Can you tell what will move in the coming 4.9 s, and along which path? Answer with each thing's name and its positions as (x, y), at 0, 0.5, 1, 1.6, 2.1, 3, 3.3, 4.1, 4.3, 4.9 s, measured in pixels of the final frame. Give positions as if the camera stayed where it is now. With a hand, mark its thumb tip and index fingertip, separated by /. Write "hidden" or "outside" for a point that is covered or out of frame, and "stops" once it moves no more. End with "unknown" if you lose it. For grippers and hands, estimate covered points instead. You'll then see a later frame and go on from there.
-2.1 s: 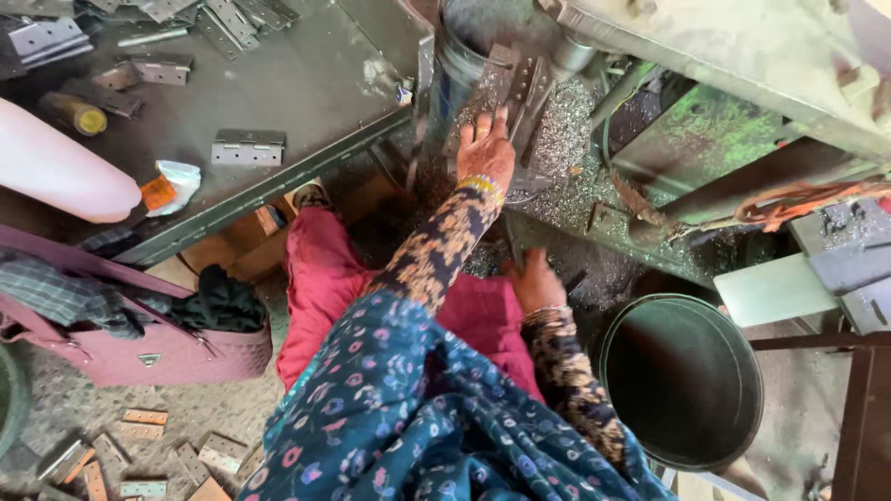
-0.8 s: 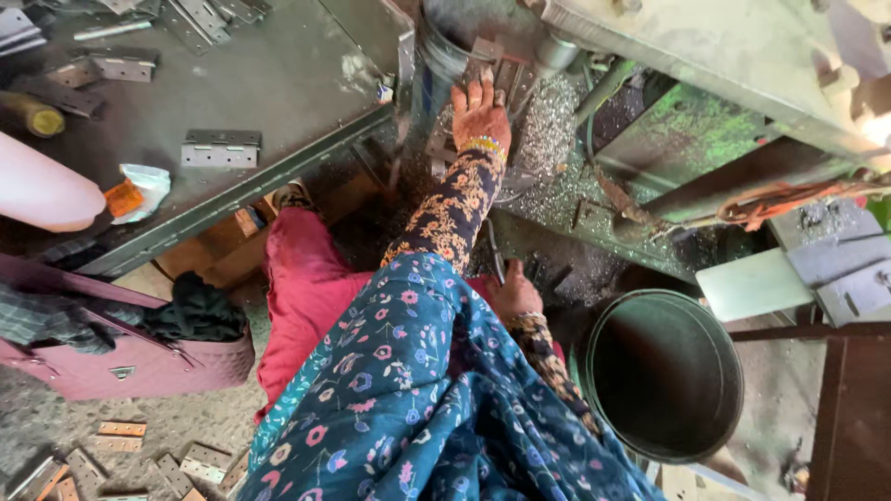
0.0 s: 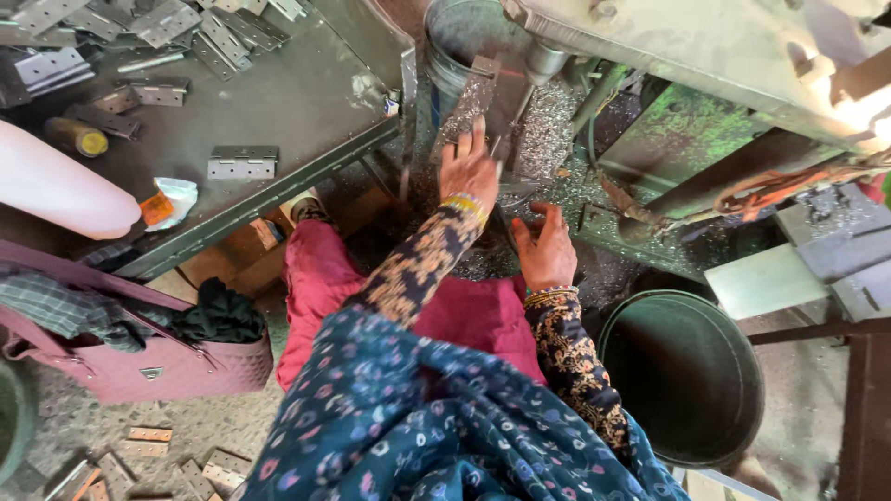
bent metal drill lever: (508, 230) (503, 264) (503, 263) (510, 252) (517, 246) (522, 246) (522, 246) (506, 230) (503, 259) (505, 264)
steel hinge: (493, 128) (499, 128) (503, 114) (508, 97) (433, 84) hidden hidden hidden hidden hidden
steel hinge: (242, 163) (242, 163) (242, 163) (242, 163) (242, 163) (237, 167) (236, 168) (495, 140) (500, 126) (506, 115)
left hand: (498, 170)/(488, 155) (499, 151)/(493, 146) (500, 142)/(496, 128) (504, 124)/(499, 107) (444, 126)/(444, 108) (292, 133)/(270, 118) (252, 144)/(224, 134) (493, 168)/(487, 156) (499, 153)/(494, 140) (500, 145)/(496, 131)
right hand: (514, 222)/(536, 206) (495, 283)/(518, 274) (497, 280)/(519, 266) (504, 272)/(531, 257) (524, 268)/(546, 254) (545, 228)/(570, 214) (541, 234)/(559, 217) (500, 244)/(530, 227) (497, 276)/(523, 261) (501, 285)/(522, 269)

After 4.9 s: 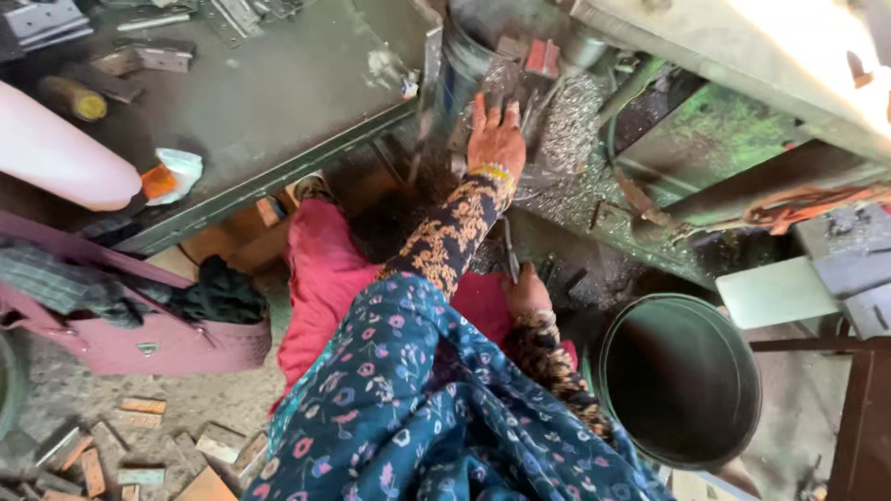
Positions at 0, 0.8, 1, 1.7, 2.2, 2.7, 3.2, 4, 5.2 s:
bent metal drill lever: (511, 253) (510, 261) (516, 247) (532, 231) (532, 231) (515, 242) (512, 248) (518, 244) (506, 210)
steel hinge: (526, 100) (533, 86) (531, 83) (528, 96) (519, 119) (523, 110) (530, 101) (533, 85) hidden
left hand: (516, 131)/(512, 116) (530, 112)/(525, 101) (526, 131)/(519, 118) (535, 135)/(528, 131) (517, 170)/(510, 169) (519, 138)/(509, 115) (520, 132)/(515, 121) (524, 110)/(518, 91) unknown
right hand: (505, 275)/(527, 260) (503, 280)/(524, 271) (520, 258)/(542, 244) (544, 207)/(560, 193) (540, 213)/(556, 202) (510, 264)/(533, 250) (508, 266)/(534, 256) (512, 264)/(540, 246) (616, 249)/(641, 249)

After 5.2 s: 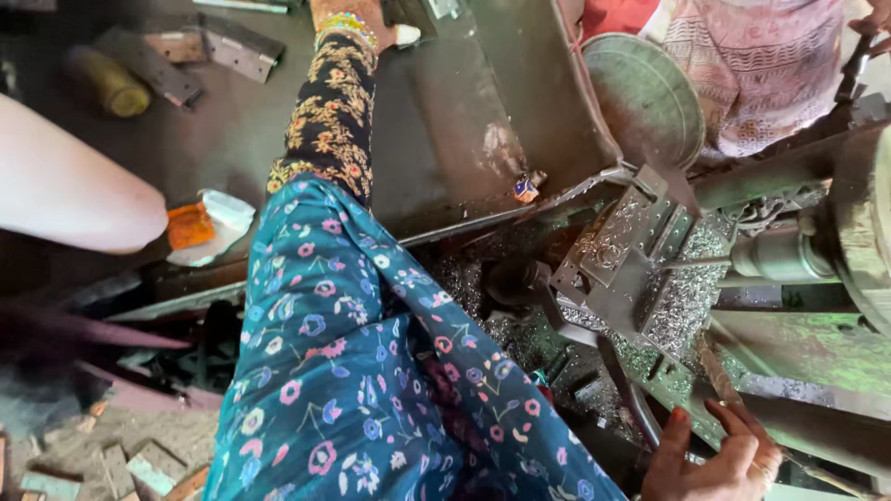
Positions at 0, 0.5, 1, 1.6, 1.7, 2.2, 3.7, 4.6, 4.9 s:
bent metal drill lever: (629, 397) (629, 397) (590, 391) (584, 383) (581, 380) (574, 364) (545, 343) (601, 372) (601, 372)
dark steel hinge: hidden (419, 138) (432, 140) (425, 152) (429, 150) (474, 143) (630, 185) (604, 219) (638, 183)
right hand: (681, 412)/(708, 422) (610, 352)/(628, 348) (557, 361)/(577, 352) (557, 367)/(582, 359) (556, 368)/(581, 359) (547, 358)/(575, 348) (532, 347)/(559, 347) (612, 344)/(656, 340) (613, 332)/(655, 330)

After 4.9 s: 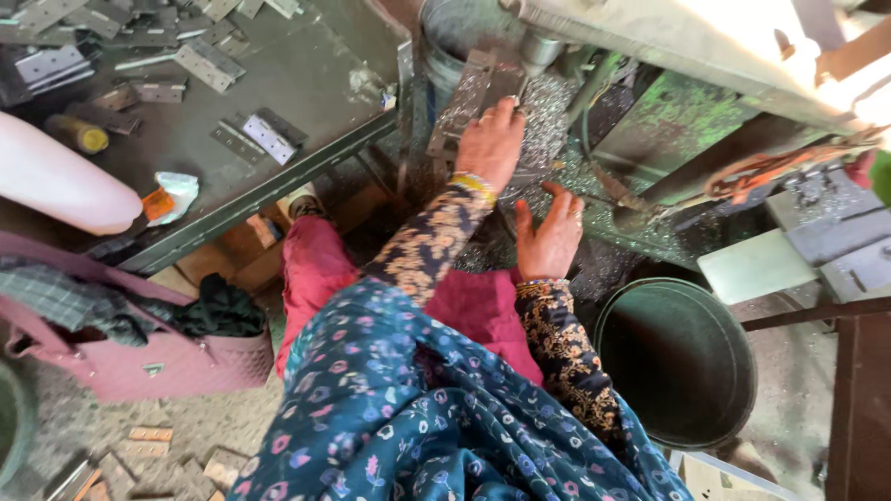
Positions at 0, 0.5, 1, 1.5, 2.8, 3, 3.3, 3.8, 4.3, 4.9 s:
bent metal drill lever: (508, 223) (507, 230) (507, 245) (503, 257) (506, 232) stops
dark steel hinge: (504, 89) (498, 125) (506, 108) (508, 92) hidden hidden hidden hidden hidden hidden
steel hinge: hidden hidden hidden hidden hidden hidden hidden (282, 126) (539, 204) (506, 190)
left hand: (509, 141)/(508, 127) (491, 153)/(484, 131) (500, 146)/(494, 147) (500, 124)/(492, 109) (306, 133)/(282, 111) (270, 121)/(259, 115) (263, 112)/(243, 106) (269, 119)/(269, 119) (532, 182)/(535, 170) (508, 208)/(499, 192)
right hand: (521, 202)/(551, 185) (516, 224)/(542, 215) (514, 263)/(519, 244) (504, 259)/(525, 254) (550, 195)/(567, 185) (546, 195)/(558, 188) (540, 198)/(549, 193) (532, 203)/(542, 198) (527, 216)/(543, 186) (513, 229)/(532, 195)

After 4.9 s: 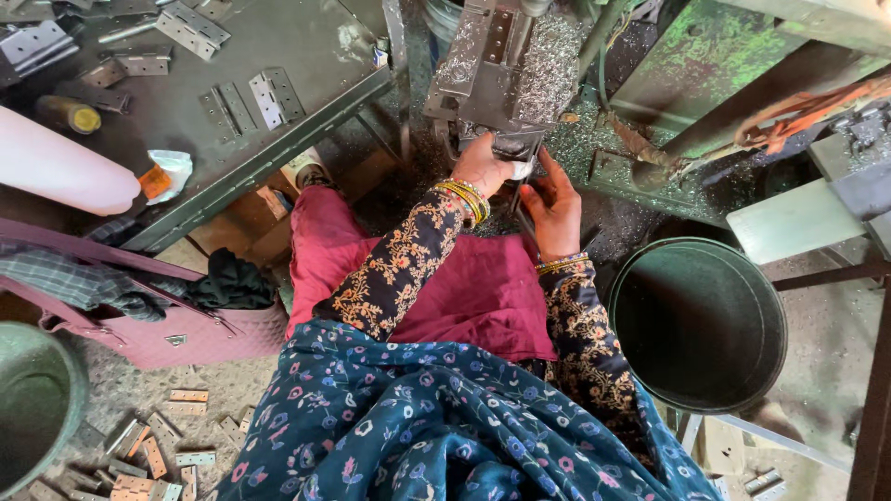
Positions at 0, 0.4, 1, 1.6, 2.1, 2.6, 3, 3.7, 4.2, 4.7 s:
bent metal drill lever: (523, 220) (513, 196) (506, 203) (503, 203) (505, 187) (506, 194) (511, 199) (510, 197) (513, 198) (522, 192)
steel hinge: (517, 146) (490, 74) (503, 74) (492, 66) (498, 66) (500, 55) (510, 47) stops
left hand: (519, 166)/(510, 149) (487, 95)/(483, 81) (504, 102)/(495, 93) (497, 102)/(491, 85) (496, 98)/(492, 92) (493, 102)/(491, 94) (499, 83)/(497, 73) (506, 75)/(501, 63) (511, 75)/(503, 68) (517, 91)/(518, 73)
right hand: (524, 189)/(544, 151) (528, 185)/(546, 168) (507, 219)/(533, 213) (509, 224)/(532, 224) (510, 215)/(531, 213) (511, 214)/(533, 210) (517, 212)/(540, 211) (517, 217)/(538, 217) (526, 204)/(550, 197) (545, 154)/(565, 137)

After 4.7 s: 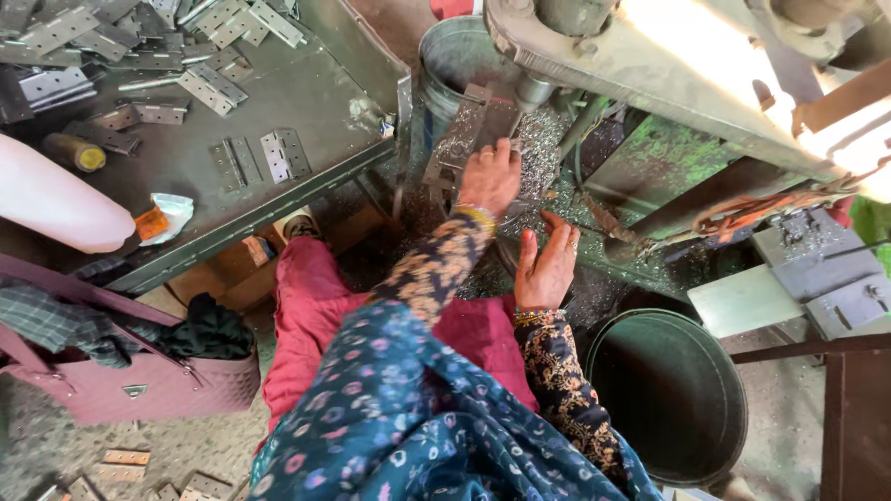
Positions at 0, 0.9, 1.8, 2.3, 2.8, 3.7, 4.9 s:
shiny steel hinge: (284, 154) (284, 154) (284, 154) (284, 154) (284, 154) (495, 155) (503, 131)
steel hinge: (496, 128) (496, 137) (500, 124) (400, 131) hidden hidden hidden
left hand: (502, 169)/(503, 153) (490, 173)/(486, 163) (493, 144)/(488, 126) (403, 156)/(400, 144) (287, 141)/(262, 135) (493, 178)/(485, 172) (497, 157)/(493, 152)
right hand: (529, 227)/(547, 214) (504, 280)/(521, 282) (507, 282)/(520, 272) (535, 265)/(549, 256) (534, 239)/(541, 233) (495, 278)/(518, 281) (507, 277)/(524, 276)

